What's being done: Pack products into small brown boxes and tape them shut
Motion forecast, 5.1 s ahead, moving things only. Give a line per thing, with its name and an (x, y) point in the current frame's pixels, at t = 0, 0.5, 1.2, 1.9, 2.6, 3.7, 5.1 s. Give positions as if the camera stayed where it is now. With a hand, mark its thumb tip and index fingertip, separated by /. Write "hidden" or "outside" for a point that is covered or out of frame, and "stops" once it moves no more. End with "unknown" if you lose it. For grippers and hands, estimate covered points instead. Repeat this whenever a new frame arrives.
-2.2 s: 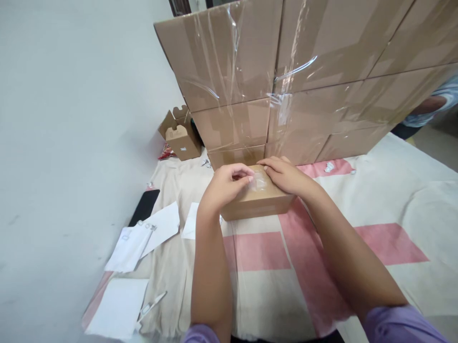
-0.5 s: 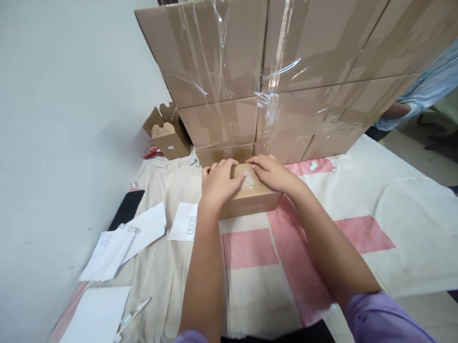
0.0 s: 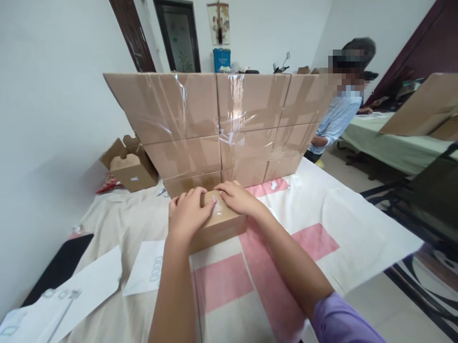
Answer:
left hand: (213, 198)/(208, 195) (211, 201)/(209, 194) (240, 205)/(239, 213) (315, 275)/(334, 304) (319, 277)/(353, 323) (325, 283)/outside unknown

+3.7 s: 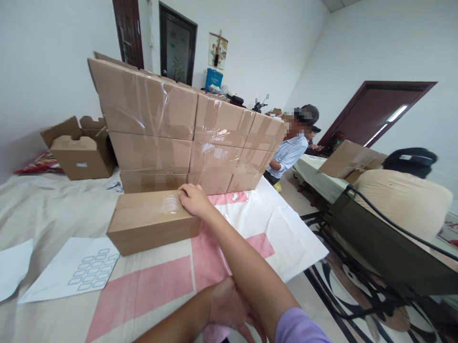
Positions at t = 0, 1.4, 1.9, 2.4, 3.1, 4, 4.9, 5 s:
small white label strip: (235, 197) (235, 197) (235, 197) (235, 197) (235, 197) (238, 193) (219, 205) (218, 206)
right hand: (180, 193)/(176, 194) (180, 193)/(176, 193) (180, 193)/(176, 193) (181, 193)/(175, 192) (206, 187)/(205, 182) (236, 196)/(233, 199) (219, 209)/(211, 205) (217, 211)/(211, 203)

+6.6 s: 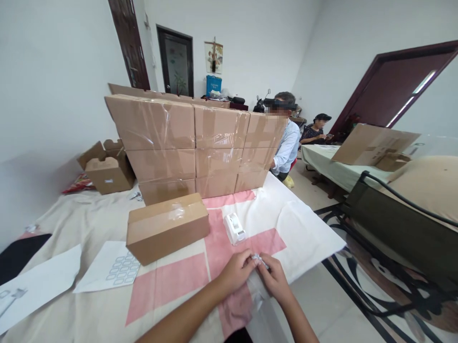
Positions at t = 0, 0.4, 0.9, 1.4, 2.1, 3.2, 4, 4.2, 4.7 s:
small white label strip: (256, 258) (256, 255) (254, 254) (254, 254) (277, 243) (269, 239) (223, 234) (226, 232) (209, 210)
left hand: (257, 259)/(254, 266) (255, 256)/(251, 266) (253, 254)/(249, 265) (252, 254)/(247, 265) (238, 240)/(234, 251) (223, 227)/(220, 244) (223, 228)/(224, 240) (224, 229)/(225, 242) (181, 198)/(182, 199)
right hand: (256, 261)/(256, 270) (256, 256)/(260, 271) (255, 255)/(259, 269) (255, 255)/(260, 268) (272, 243)/(274, 259) (266, 242)/(271, 243) (224, 237)/(225, 239) (230, 229)/(230, 232) (211, 213)/(209, 211)

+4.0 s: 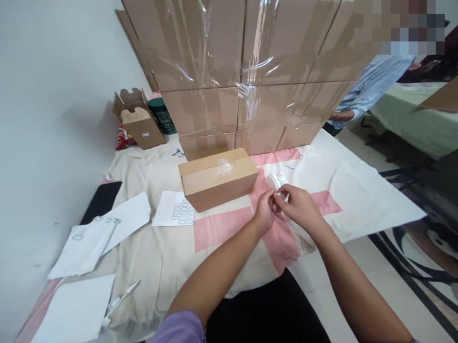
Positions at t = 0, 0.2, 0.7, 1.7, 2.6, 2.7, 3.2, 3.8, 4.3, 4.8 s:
small white label strip: (278, 193) (282, 192) (261, 168) (249, 192) stops
left hand: (274, 187)/(275, 199) (278, 188)/(277, 201) (233, 151)/(234, 153) (217, 155)/(218, 159) (219, 160)/(219, 160) stops
right hand: (276, 196)/(277, 198) (285, 189)/(284, 193) (263, 171)/(259, 169) (246, 196)/(249, 196) (244, 196)/(248, 197) (244, 195)/(247, 197) (243, 193)/(246, 194) (244, 194)/(245, 193) (244, 194)/(246, 184) (245, 196)/(244, 195)

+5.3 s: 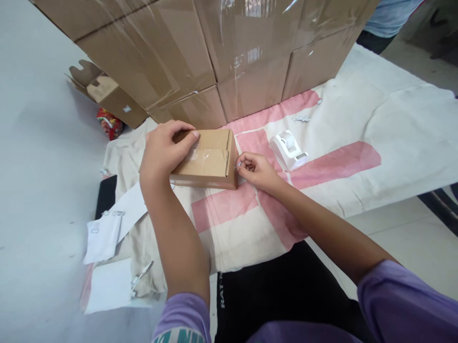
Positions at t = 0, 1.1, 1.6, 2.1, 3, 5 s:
taped small brown box: (202, 158) (205, 158) (205, 158) (203, 163) (201, 163) (336, 63)
left hand: (195, 135)/(197, 134) (197, 136)/(198, 134) (197, 136)/(197, 134) (195, 138)/(197, 134) (196, 139)/(199, 134) (14, 162)/(26, 154)
right hand: (236, 171)/(238, 169) (235, 169)/(239, 169) (235, 169)/(239, 169) (232, 175)/(243, 165) (237, 171)/(238, 173) (264, 71)/outside

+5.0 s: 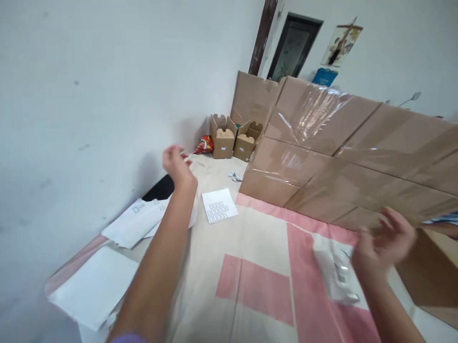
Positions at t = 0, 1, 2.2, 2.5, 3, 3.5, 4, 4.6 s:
small brown box with tabbed flaps: (223, 138) (218, 120) (322, 282) (326, 274) (340, 300) (321, 300) (339, 326) (301, 281)
red snack packet: (204, 146) (196, 132) (273, 316) (269, 316) outside (324, 269) (319, 300) (319, 300)
left hand: (177, 150)/(180, 147) (192, 137)/(199, 135) outside/(261, 289) outside/(252, 303) unknown
right hand: (364, 229)/(394, 214) (213, 138)/(213, 139) (391, 317)/(339, 274) (373, 333)/(332, 281) outside/(386, 313) (376, 313)/(376, 297) outside/(353, 319) (346, 300)/(348, 257)

